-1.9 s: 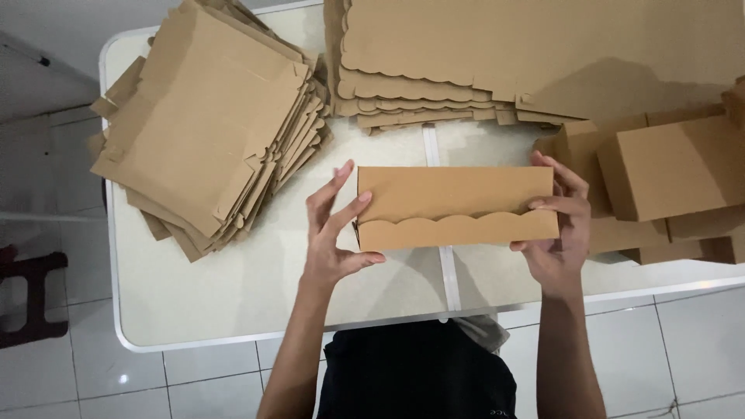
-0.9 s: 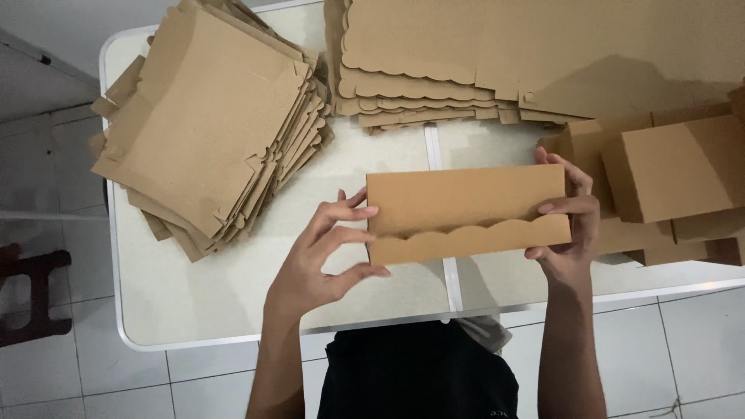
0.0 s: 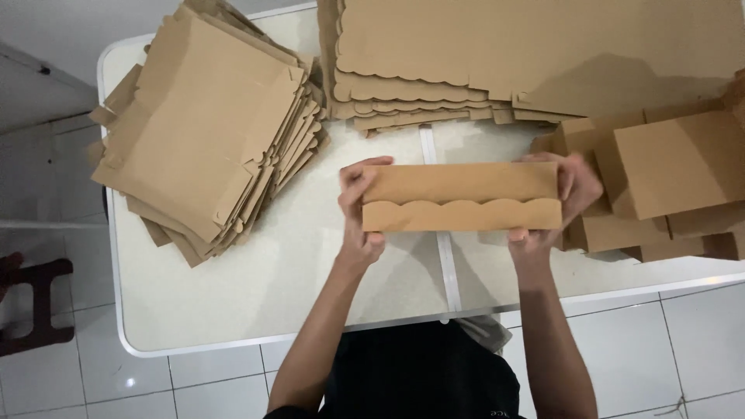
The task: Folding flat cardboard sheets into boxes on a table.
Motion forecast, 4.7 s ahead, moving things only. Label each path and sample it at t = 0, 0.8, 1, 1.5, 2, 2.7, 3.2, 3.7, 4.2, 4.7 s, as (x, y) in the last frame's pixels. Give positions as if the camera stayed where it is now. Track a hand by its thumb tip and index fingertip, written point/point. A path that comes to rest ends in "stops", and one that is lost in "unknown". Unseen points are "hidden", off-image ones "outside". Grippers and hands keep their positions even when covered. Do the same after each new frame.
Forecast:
folded cardboard box with scalloped lid: (461, 198) (461, 195) (463, 191) (389, 218) (424, 223) (415, 220) (416, 219) (421, 215) (431, 199) (424, 180)
left hand: (374, 250)/(376, 175) (386, 245)/(383, 181) (391, 241)/(382, 180) (422, 267)/(357, 178) (429, 267)/(437, 201) (377, 261)/(373, 240) (386, 258)/(327, 187) (350, 224)/(375, 223) (395, 241)/(351, 189) (358, 206)/(339, 174)
right hand: (496, 233)/(548, 184) (482, 225)/(504, 176) (485, 217)/(496, 186) (508, 290)/(607, 185) (447, 268)/(450, 227) (445, 255)/(452, 233) (450, 253)/(462, 225) (448, 228)/(450, 192) (450, 259)/(471, 204) (490, 239)/(521, 196)

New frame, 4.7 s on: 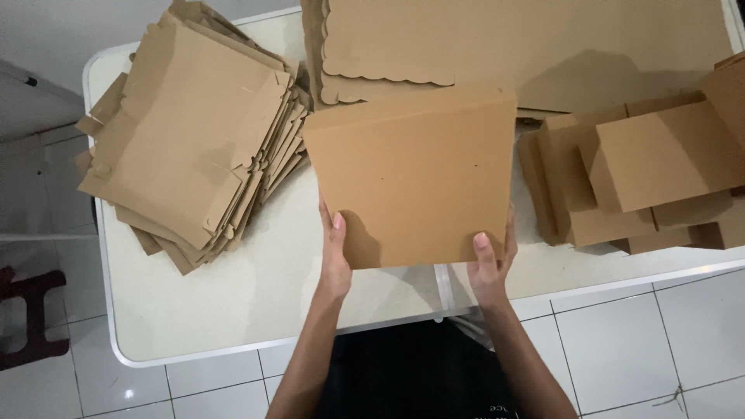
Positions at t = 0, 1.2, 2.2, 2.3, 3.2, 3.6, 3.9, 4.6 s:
folded cardboard box with scalloped lid: (413, 180) (429, 171) (420, 161) (422, 167) (473, 153) (418, 174) (428, 165) (416, 186)
left hand: (347, 208)/(329, 177) (357, 201)/(371, 184) (349, 206)/(382, 190) (351, 209)/(374, 199) (332, 219)/(294, 180) (335, 213)/(320, 180) (345, 211)/(333, 182) (365, 226)/(342, 187)
right hand: (481, 237)/(509, 194) (432, 249)/(538, 213) (395, 271)/(417, 225) (390, 279)/(413, 228) (436, 273)/(440, 250) (460, 273)/(470, 224) (428, 268)/(418, 240) (407, 262)/(399, 261)

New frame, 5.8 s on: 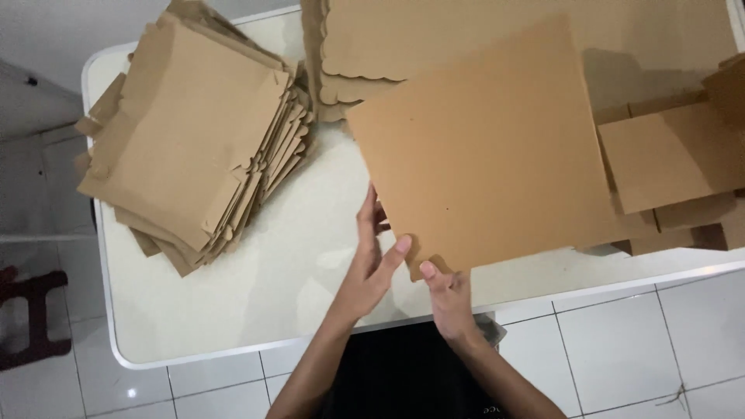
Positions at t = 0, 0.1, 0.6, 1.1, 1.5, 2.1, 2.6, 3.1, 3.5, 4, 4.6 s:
folded cardboard box with scalloped lid: (483, 151) (486, 140) outside outside outside outside outside hidden hidden hidden hidden
flat scalloped cardboard sheet: (495, 23) (495, 23) (495, 23) (495, 23) (495, 23) (495, 23) (522, 27) (538, 27) (487, 19) (473, 39) (319, 45)
left hand: (404, 240)/(367, 181) (395, 239)/(365, 182) (428, 236)/(424, 186) (430, 237)/(427, 192) (422, 236)/(417, 192) (359, 93)/(345, 64) (356, 48)/(318, 24) (348, 43)/(340, 36) outside (298, 39)/outside (174, 127)/(134, 89)
right hand: (425, 261)/(427, 233) (436, 264)/(435, 240) (651, 233)/(641, 192) outside outside (402, 224)/(402, 221) (397, 236)/(396, 232) (396, 236)/(396, 235) (395, 235)/(396, 233) (393, 234)/(396, 235) (445, 193)/(424, 184)

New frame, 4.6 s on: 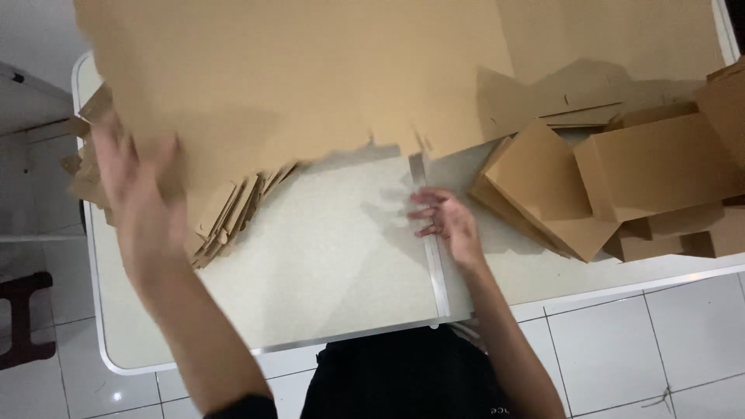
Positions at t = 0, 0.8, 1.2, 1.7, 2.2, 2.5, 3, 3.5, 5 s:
flat scalloped cardboard sheet: (326, 70) (369, 154) (388, 151) (381, 155) (378, 157) (383, 156) stops
left hand: (168, 138)/(127, 99) (345, 314)/(340, 293) (334, 292)/(328, 298) (321, 244)/(299, 211) (351, 243)/(318, 204) (370, 241)/(351, 201) (383, 238)/(355, 202) (358, 245)/(348, 209) (358, 281)/(367, 263)
right hand: (441, 205)/(420, 195) (451, 165)/(460, 141) (438, 181)/(466, 131) (430, 216)/(476, 168) (450, 242)/(449, 187) (409, 245)/(422, 193) (392, 248)/(393, 202) (427, 235)/(423, 197) (444, 282)/(426, 250)

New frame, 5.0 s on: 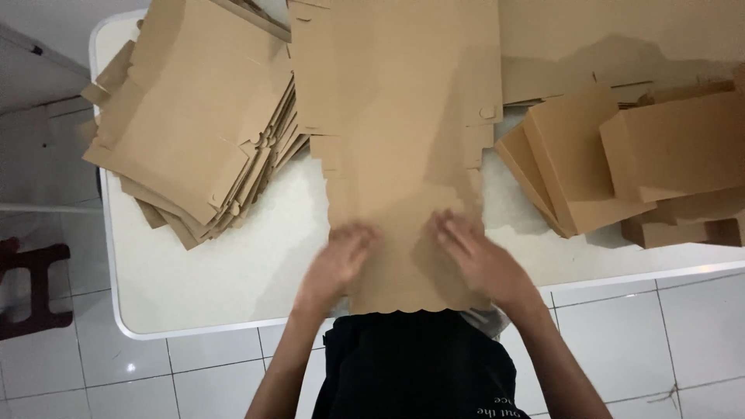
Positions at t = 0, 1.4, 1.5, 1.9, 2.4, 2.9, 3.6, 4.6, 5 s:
flat scalloped cardboard sheet: (399, 134) (401, 116) (401, 115) (401, 103) (402, 101) (400, 101) (401, 101) (405, 120) (351, 120)
left hand: (367, 256)/(377, 239) (356, 280)/(352, 280) (356, 277)/(353, 278) (387, 260)/(384, 246) (411, 239)/(408, 202) (385, 224)/(357, 186) (394, 260)/(395, 254) (341, 222)/(347, 204) (265, 211)/(259, 181)
right hand: (453, 261)/(437, 228) (455, 270)/(466, 267) (456, 271)/(465, 268) (444, 246)/(435, 228) (410, 225)/(402, 189) (424, 224)/(428, 184) (458, 273)/(462, 224) (459, 221)/(479, 194) (437, 235)/(442, 195)

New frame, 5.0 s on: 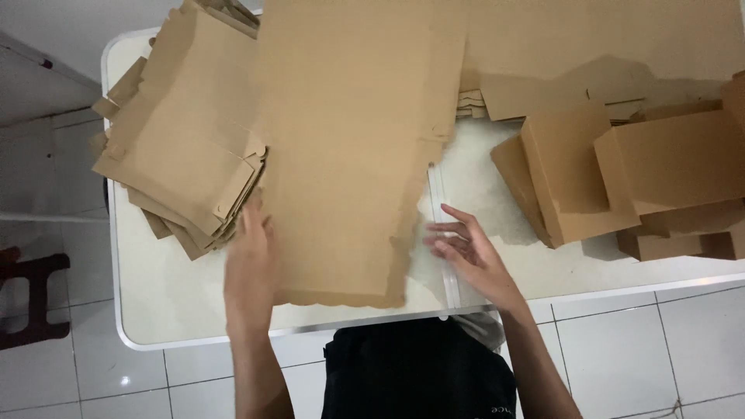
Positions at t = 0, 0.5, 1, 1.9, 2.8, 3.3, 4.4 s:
flat scalloped cardboard sheet: (355, 134) (378, 130) (389, 125) (390, 127) (348, 165) (348, 164) (321, 180)
left hand: (271, 221)/(265, 192) (363, 240)/(334, 214) (375, 243)/(359, 214) (373, 232)/(363, 213) (395, 251)/(378, 206) (379, 228)/(384, 215) (352, 231)/(347, 204)
right hand: (438, 246)/(442, 206) (463, 221)/(458, 192) (467, 229)/(470, 186) (447, 225)/(465, 182) (444, 228)/(450, 196) (442, 226)/(447, 191) (392, 176)/(395, 136)

